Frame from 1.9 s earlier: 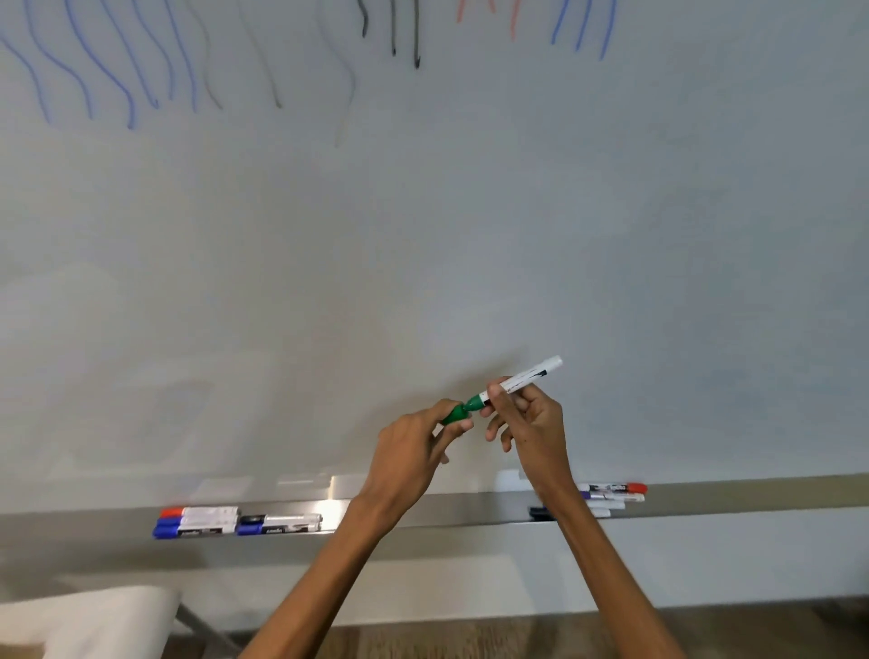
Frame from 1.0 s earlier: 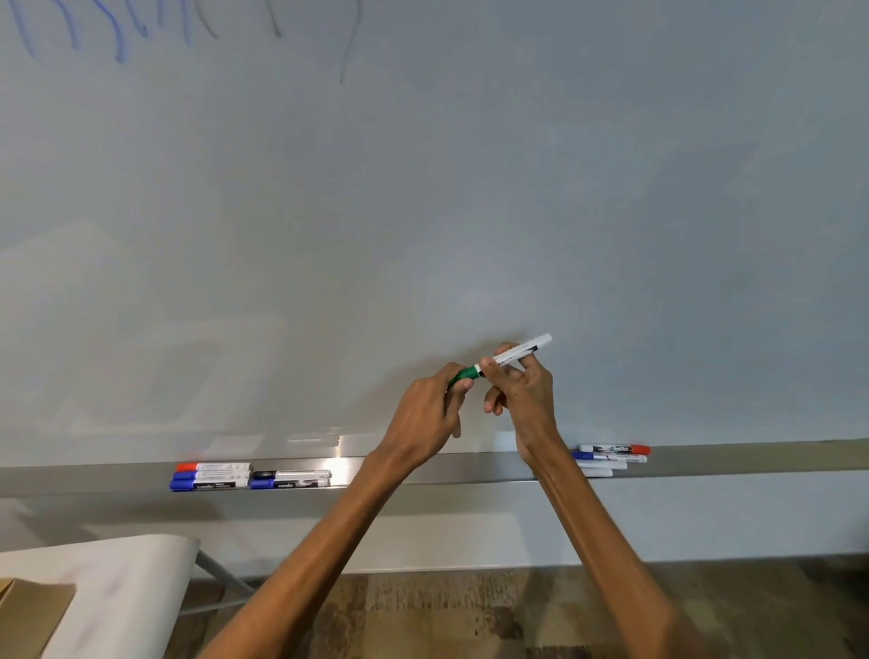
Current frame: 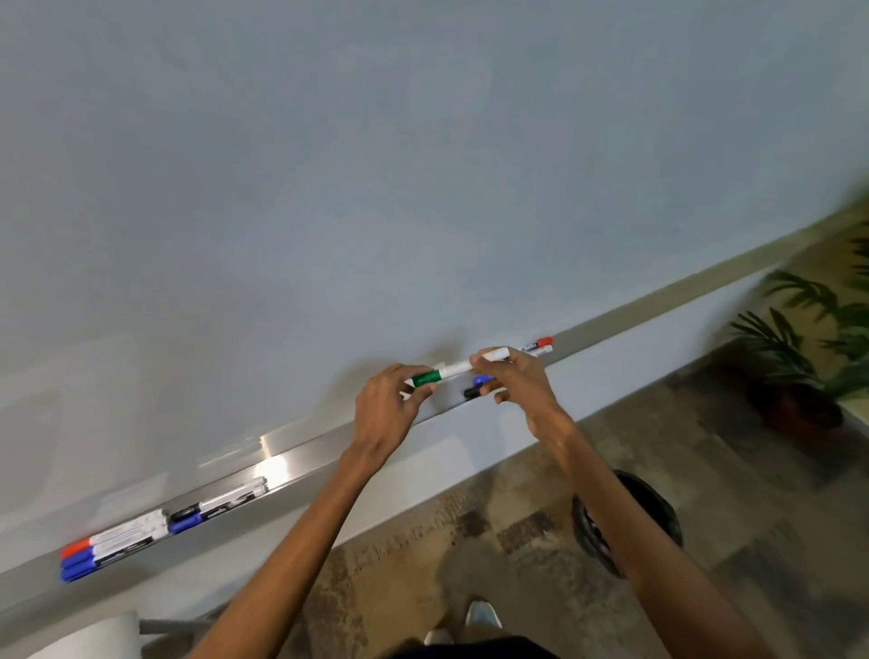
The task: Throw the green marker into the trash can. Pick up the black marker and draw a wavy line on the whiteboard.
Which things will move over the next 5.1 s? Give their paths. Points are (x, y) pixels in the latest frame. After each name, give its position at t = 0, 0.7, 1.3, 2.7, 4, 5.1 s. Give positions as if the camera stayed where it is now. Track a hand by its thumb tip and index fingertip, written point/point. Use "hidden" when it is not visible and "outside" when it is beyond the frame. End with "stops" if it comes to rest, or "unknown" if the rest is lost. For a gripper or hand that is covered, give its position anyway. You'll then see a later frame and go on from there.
green marker: (459, 368) (639, 418) (716, 461) hidden hidden hidden
black marker: (482, 390) (482, 390) (482, 390) (482, 390) (471, 380) (413, 386)
left hand: (434, 383)/(434, 373) (613, 413)/(612, 411) (691, 457)/(690, 441) (547, 379)/(546, 377) (459, 384)/(462, 378) (369, 392)/(368, 379)
right hand: (473, 360)/(476, 357) (660, 423)/(654, 428) (728, 472)/(722, 457) (581, 383)/(577, 377) (472, 379)/(469, 375) (389, 393)/(429, 400)

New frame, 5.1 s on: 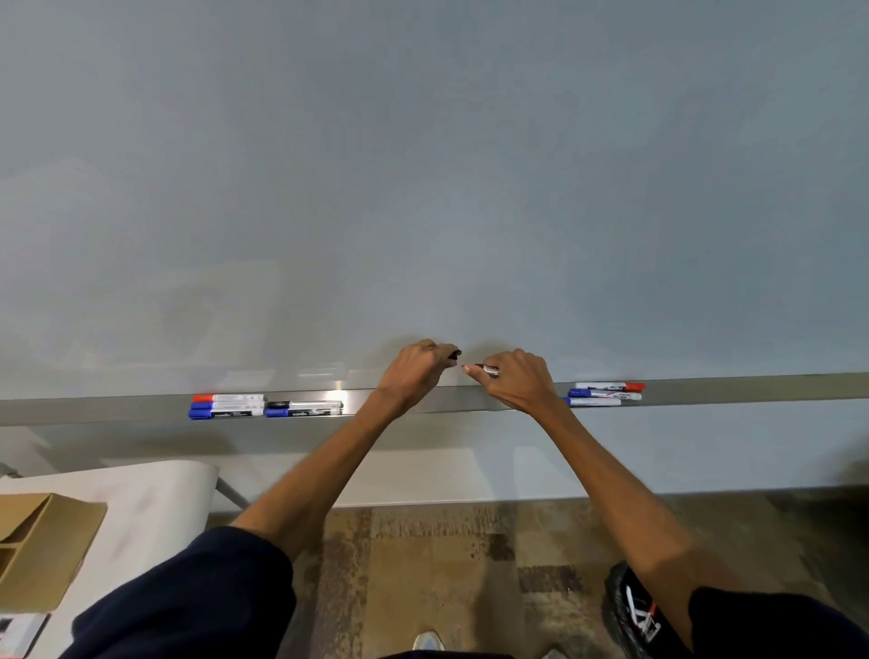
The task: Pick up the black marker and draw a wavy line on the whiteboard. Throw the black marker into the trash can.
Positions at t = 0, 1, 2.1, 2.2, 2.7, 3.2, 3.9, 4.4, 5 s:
black marker: (489, 370) (479, 2) (540, 95) (558, 56) (564, 44) (595, 11) (569, 130) (561, 177) (533, 233)
left hand: (450, 357)/(453, 347) (399, 10)/outside (428, 2)/outside (429, 3)/outside (430, 7)/outside (431, 11)/outside (438, 29)/outside (461, 213)/(467, 205) (484, 247)/(490, 239)
right hand: (467, 364)/(500, 384) outside (518, 58)/(494, 79) (536, 16)/(510, 33) (552, 12)/(561, 5) outside (550, 100)/(558, 99) (541, 163)/(519, 180) (514, 223)/(503, 240)

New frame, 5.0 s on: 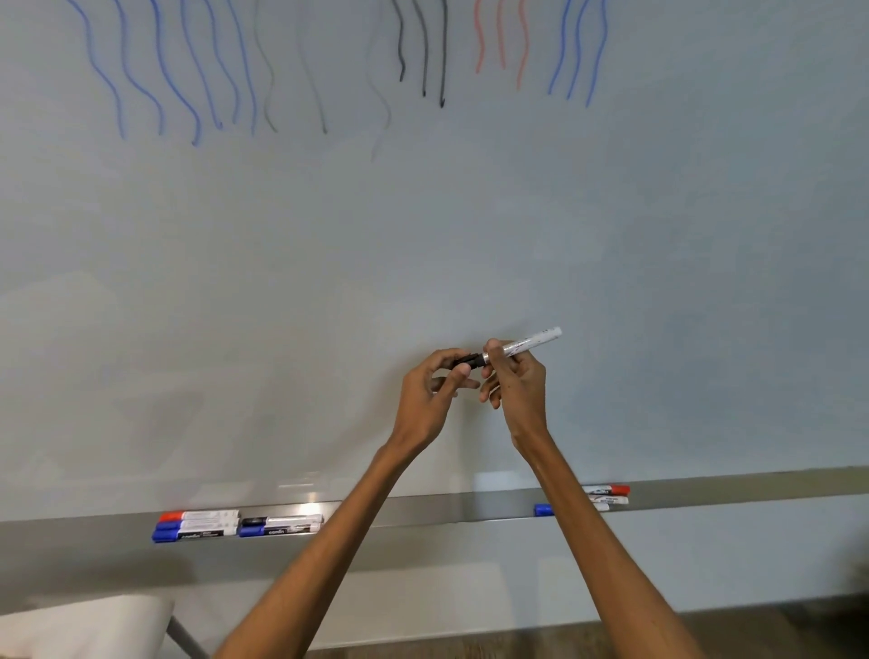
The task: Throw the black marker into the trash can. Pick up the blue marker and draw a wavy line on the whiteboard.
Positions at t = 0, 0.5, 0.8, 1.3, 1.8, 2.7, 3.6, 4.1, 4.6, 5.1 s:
black marker: (509, 349) (514, 364) (509, 390) (506, 417) (565, 472) (767, 635) outside hidden hidden hidden
left hand: (467, 363)/(472, 355) (477, 373)/(486, 373) (475, 396)/(482, 395) (475, 423)/(481, 415) (536, 459)/(539, 464) (733, 613)/(745, 617) outside (791, 630)/(792, 631) (644, 533)/(638, 529) (542, 504)/(538, 495)
right hand: (493, 342)/(483, 355) (498, 356)/(488, 372) (495, 382)/(486, 395) (509, 412)/(509, 415) (577, 478)/(580, 481) outside/(772, 643) outside outside (669, 556)/(664, 551) (584, 509)/(587, 504)

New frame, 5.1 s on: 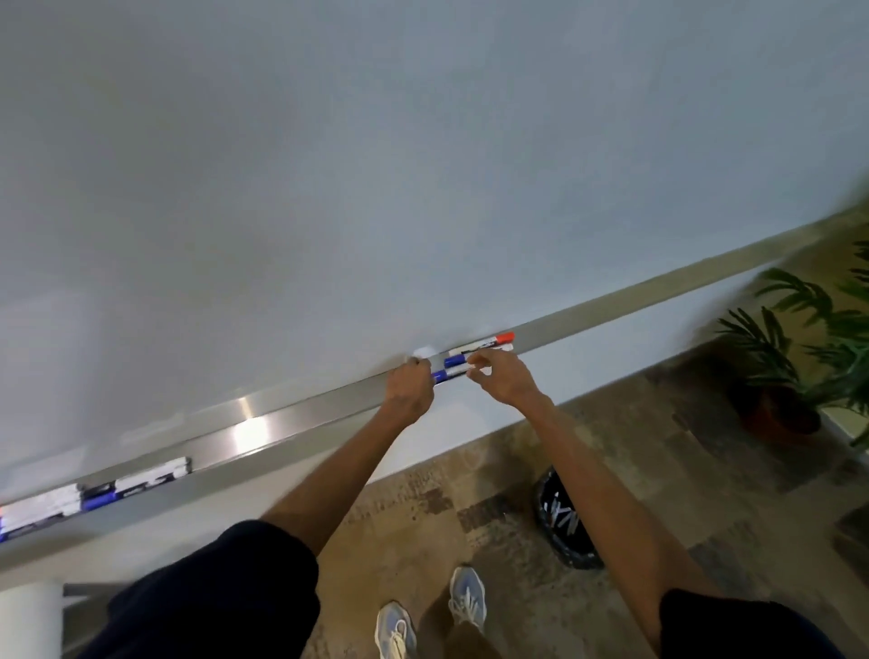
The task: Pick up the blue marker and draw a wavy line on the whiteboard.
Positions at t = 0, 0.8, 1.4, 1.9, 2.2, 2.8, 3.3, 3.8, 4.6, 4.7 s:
blue marker: (455, 371) (439, 367) (375, 346) (352, 350) (376, 324) (277, 60) outside outside outside outside
left hand: (428, 376)/(425, 366) (408, 383)/(419, 374) (348, 351)/(351, 353) (322, 356)/(326, 363) (304, 352)/(302, 361) (169, 69)/(142, 40) outside outside outside outside
right hand: (467, 371)/(472, 363) (433, 373)/(427, 364) (358, 347)/(365, 347) (332, 352)/(346, 344) (354, 321)/(365, 320) (270, 39)/outside outside outside outside outside

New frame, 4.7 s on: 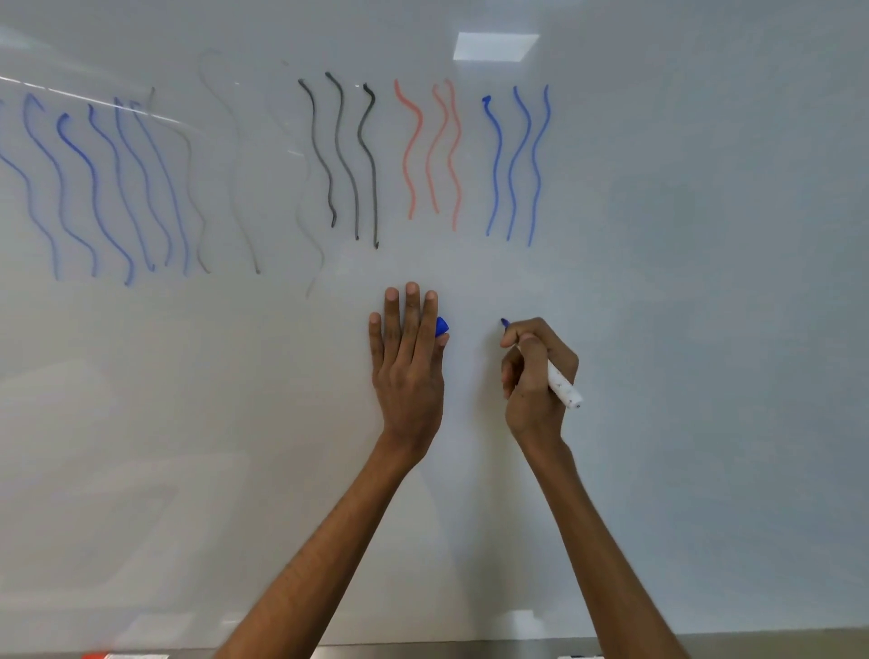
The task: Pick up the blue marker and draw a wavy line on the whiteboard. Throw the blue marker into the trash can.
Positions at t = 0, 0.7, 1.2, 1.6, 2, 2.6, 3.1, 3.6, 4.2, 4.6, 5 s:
blue marker: (545, 364) (554, 345) (549, 395) (531, 422) (502, 484) (502, 512) (515, 529) (502, 555) (557, 658) outside outside
left hand: (435, 328)/(421, 294) (439, 332)/(417, 295) (443, 345)/(428, 313) (441, 455)/(431, 433) (463, 522)/(461, 501) (469, 535)/(467, 553) (476, 541)/(477, 546) (470, 567)/(476, 555) (520, 654)/(527, 642) outside outside
right hand: (526, 336)/(501, 348) (544, 314)/(544, 313) (526, 362)/(534, 368) (508, 409)/(500, 420) (491, 471)/(480, 488) (478, 507)/(482, 510) (493, 517)/(494, 522) (503, 534)/(498, 550) outside outside outside

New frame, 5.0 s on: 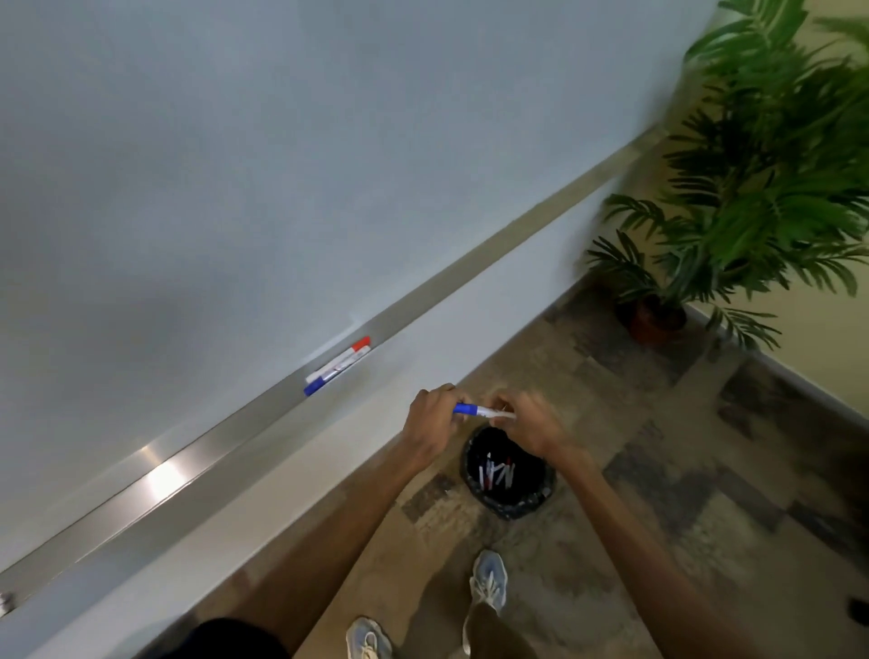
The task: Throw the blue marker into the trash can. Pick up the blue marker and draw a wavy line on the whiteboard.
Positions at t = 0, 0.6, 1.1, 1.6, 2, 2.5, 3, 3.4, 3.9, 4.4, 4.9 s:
blue marker: (485, 412) (532, 415) hidden hidden hidden hidden hidden hidden hidden hidden hidden
blue marker: (338, 370) (338, 370) (338, 370) (338, 370) (338, 370) (335, 373) (321, 368) (305, 363) (303, 346) (92, 249) outside
left hand: (454, 418)/(469, 412) (512, 410)/(519, 401) (516, 398)/(518, 392) (433, 384)/(440, 383) (331, 374)/(332, 366) (315, 391)/(310, 378) (290, 382)/(295, 373) (265, 372)/(278, 379) (237, 380)/(246, 376) (0, 287)/outside outside
right hand: (499, 421)/(491, 416) (537, 424)/(528, 405) (528, 410)/(523, 399) (460, 390)/(453, 383) (367, 370)/(367, 361) (342, 386)/(332, 363) (309, 371)/(308, 361) (280, 373)/(296, 363) (269, 354)/(296, 342) (49, 248)/(37, 221) outside

